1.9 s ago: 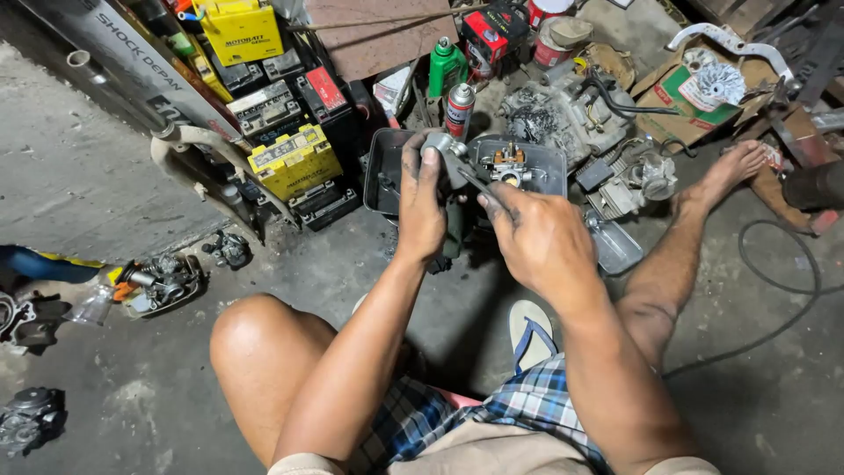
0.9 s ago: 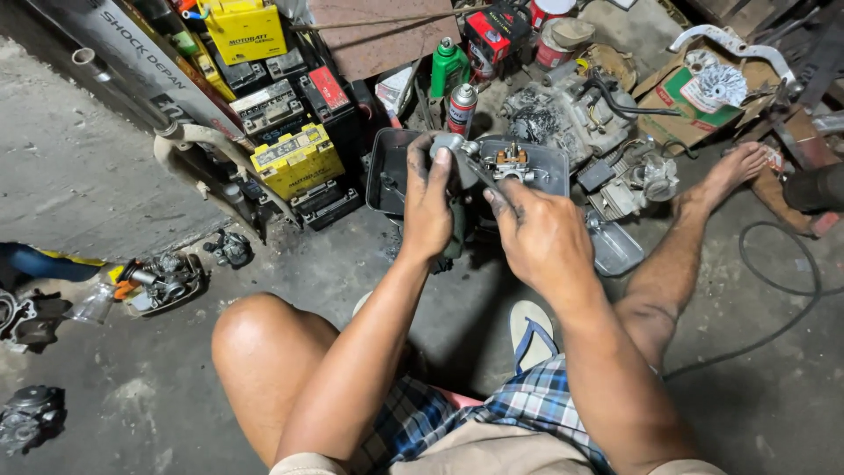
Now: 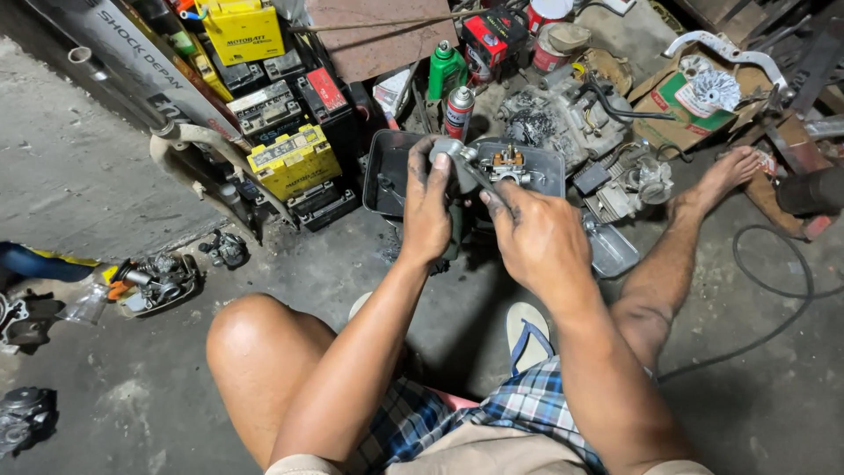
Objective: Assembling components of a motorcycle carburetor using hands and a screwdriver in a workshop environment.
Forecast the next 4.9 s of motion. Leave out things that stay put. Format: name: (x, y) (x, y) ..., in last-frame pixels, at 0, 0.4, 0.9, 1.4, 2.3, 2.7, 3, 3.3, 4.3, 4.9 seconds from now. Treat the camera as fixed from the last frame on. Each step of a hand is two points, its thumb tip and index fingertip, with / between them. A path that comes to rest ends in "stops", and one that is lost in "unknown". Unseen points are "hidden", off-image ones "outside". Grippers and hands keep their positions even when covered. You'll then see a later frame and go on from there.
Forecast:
gray metal carburetor float bowl: (452, 161) (444, 158) (436, 154) (453, 160) (446, 173) (453, 173) (484, 166) (471, 148) (477, 152) (482, 147)
screwdriver with red and black handle: (498, 201) (494, 199) (490, 200) (510, 185) (494, 198) (508, 194) (556, 169) (538, 172) (511, 205) (518, 198)
left hand: (437, 157)/(436, 141) (423, 154)/(427, 137) (393, 152)/(401, 138) (427, 149)/(447, 130) (423, 163)/(446, 150) (431, 158)/(449, 143) (478, 183)/(469, 148) (467, 166)/(455, 144) (472, 168)/(464, 134) (471, 167)/(465, 136)
right hand: (499, 205)/(495, 189) (493, 203)/(489, 188) (486, 205)/(484, 193) (463, 178)/(469, 164) (448, 193)/(450, 186) (466, 191)/(469, 181) (518, 167)/(513, 153) (531, 160)/(509, 158) (493, 189)/(489, 208) (504, 177)/(494, 198)

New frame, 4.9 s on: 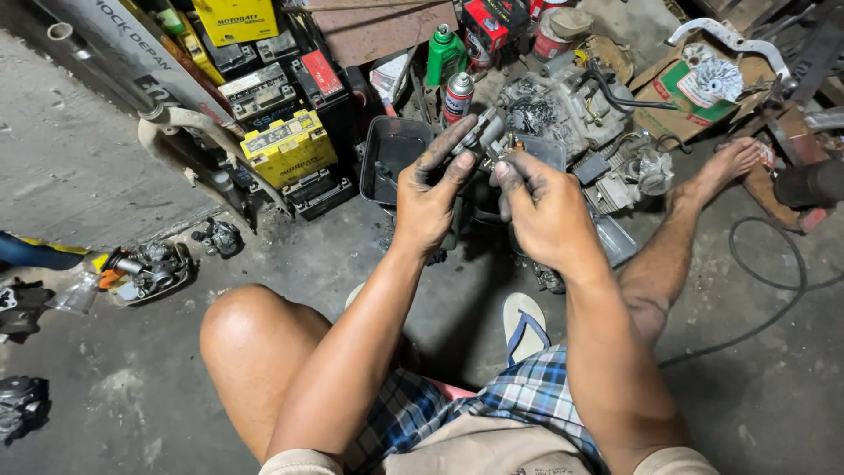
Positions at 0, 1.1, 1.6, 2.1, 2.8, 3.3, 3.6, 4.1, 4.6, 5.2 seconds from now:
screwdriver with red and black handle: (520, 187) (514, 192) (515, 186) (514, 185) (517, 195) (518, 204) stops
left hand: (472, 155)/(466, 122) (452, 147)/(463, 127) (451, 147)/(463, 128) (450, 146)/(462, 129) (442, 141)/(453, 125) (461, 149)/(471, 123) (456, 150)/(466, 125) (441, 143)/(453, 121) (445, 146)/(458, 120) (450, 148)/(462, 125)
right hand: (506, 166)/(495, 187) (489, 172)/(484, 202) (495, 166)/(488, 196) (492, 167)/(486, 197) (513, 178)/(498, 197) (511, 177)/(494, 200) (505, 177)/(488, 200) (507, 177)/(491, 202) (498, 184)/(484, 210) (502, 179)/(485, 207)

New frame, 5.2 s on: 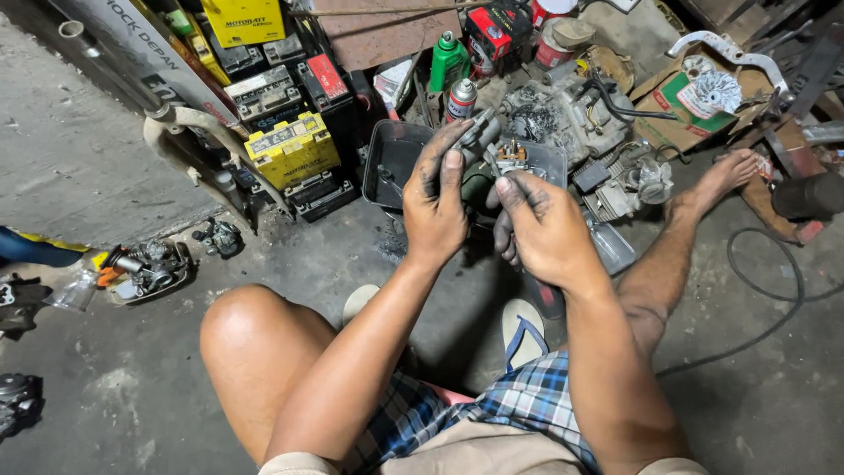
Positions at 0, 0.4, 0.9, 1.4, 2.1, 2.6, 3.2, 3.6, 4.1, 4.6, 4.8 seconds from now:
gray metal carburetor float bowl: (477, 135) (483, 134) (482, 138) (473, 135) (469, 135) (440, 131) (430, 152) (431, 164) (435, 164) (426, 159) (426, 157)
screwdriver with red and black handle: (517, 208) (520, 197) (522, 191) (521, 194) (516, 197) (485, 200) (477, 204) (478, 217) (483, 210) (473, 205) (471, 204)
left hand: (454, 150)/(466, 128) (459, 149)/(471, 127) (461, 151)/(471, 131) (451, 150)/(463, 128) (437, 138)/(446, 122) (434, 140)/(429, 142) (448, 169)/(409, 143) (447, 181)/(409, 145) (452, 178)/(416, 155) (441, 172)/(409, 151) (439, 169)/(412, 138)
right hand: (504, 182)/(486, 210) (511, 184)/(502, 198) (515, 189)/(514, 179) (515, 195)/(512, 184) (506, 187)/(501, 174) (484, 188)/(474, 166) (471, 188)/(460, 164) (473, 191)/(457, 183) (478, 194)/(465, 186) (465, 195)/(458, 180) (464, 193)/(455, 180)

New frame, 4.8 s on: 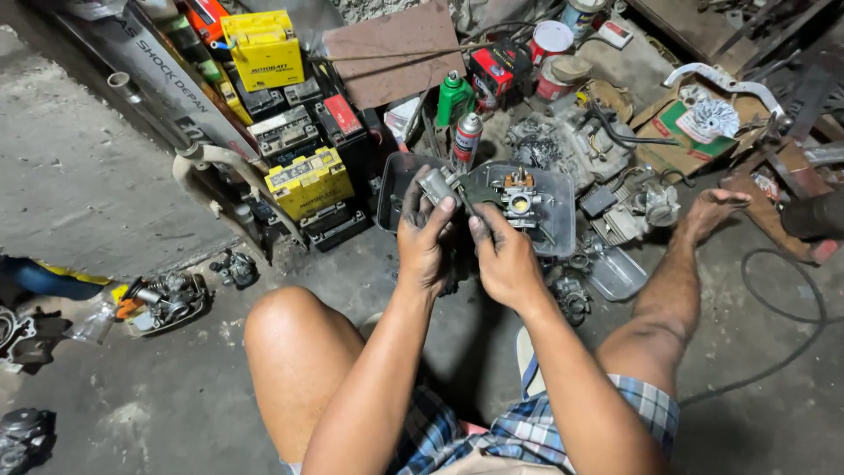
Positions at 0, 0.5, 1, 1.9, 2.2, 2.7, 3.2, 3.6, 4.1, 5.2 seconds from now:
gray metal carburetor float bowl: (439, 187) (441, 189) (443, 188) (430, 199) (440, 230) (433, 216) (453, 187) (457, 182) (461, 188) (459, 190)
screwdriver with red and black handle: (484, 231) (488, 226) (489, 225) (494, 245) (497, 228) (488, 237) (513, 217) (496, 234) (492, 230) (503, 239)
left hand: (452, 198)/(425, 170) (452, 203)/(430, 176) (451, 202)/(432, 176) (423, 199)/(426, 193) (427, 228)/(431, 228) (432, 207)/(425, 215) (459, 198)/(438, 171) (460, 196)/(443, 154) (466, 206)/(445, 166) (470, 209)/(451, 168)
right hand: (477, 220)/(467, 208) (482, 215)/(469, 206) (482, 215)/(471, 207) (487, 219)/(475, 203) (497, 214)/(485, 197) (489, 233)/(485, 230) (509, 223)/(501, 182) (489, 235)/(470, 199) (488, 227)/(467, 187) (495, 241)/(474, 204)

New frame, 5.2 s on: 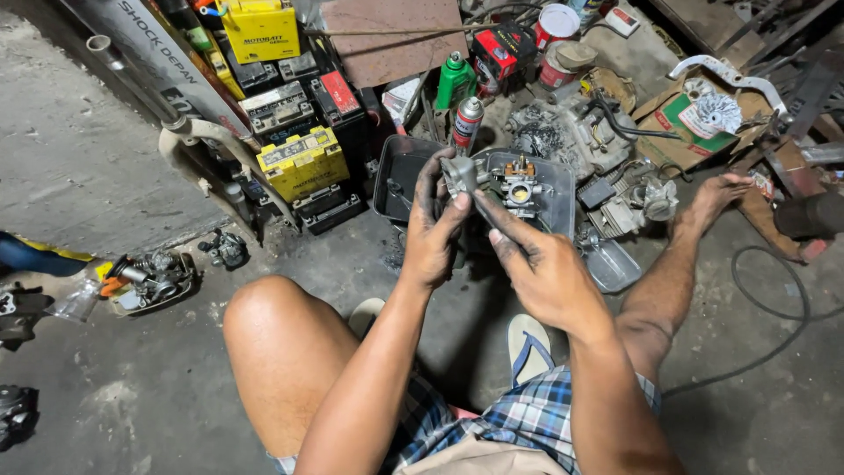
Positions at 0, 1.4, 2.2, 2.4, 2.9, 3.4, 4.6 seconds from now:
gray metal carburetor float bowl: (460, 177) (459, 175) (456, 200) stops
left hand: (471, 198)/(452, 154) (457, 191)/(450, 155) (431, 181)/(462, 171) (434, 187)/(456, 175) (443, 189)/(457, 176) stops

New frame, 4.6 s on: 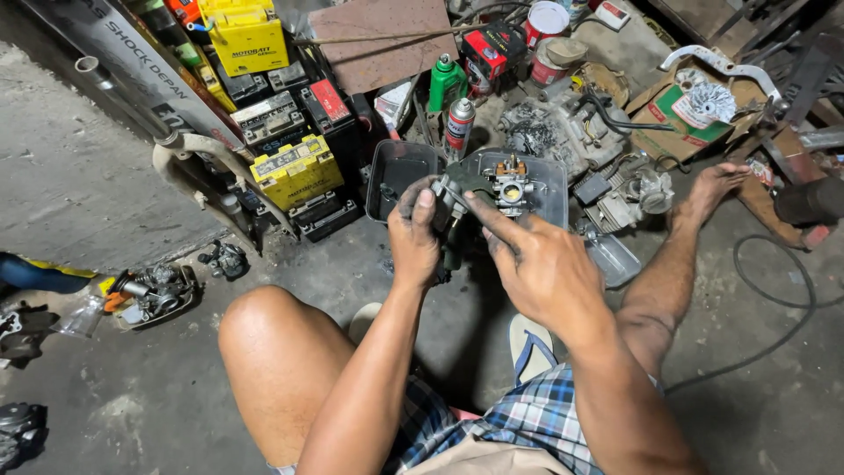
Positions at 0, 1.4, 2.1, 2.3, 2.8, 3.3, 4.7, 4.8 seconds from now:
gray metal carburetor float bowl: (446, 203) (449, 199) (445, 197) (448, 199) (453, 200) (460, 196) (449, 178) (448, 177)
screwdriver with red and black handle: (493, 228) (495, 221) (490, 222) (494, 219) (498, 208) (510, 217) (498, 206) (498, 206)
left hand: (431, 193)/(443, 181) (434, 185)/(447, 178) (423, 183)/(444, 176) (424, 184)/(446, 175) (431, 185)/(454, 171) (443, 192)/(460, 155) (444, 194)/(447, 153) (442, 194)/(446, 154)
right hand: (497, 239)/(469, 204) (492, 226)/(470, 198) (487, 230)/(462, 199) (491, 225)/(468, 193) (501, 218)/(480, 184) (468, 214)/(477, 177) (495, 202)/(486, 188) (496, 204)/(485, 190)

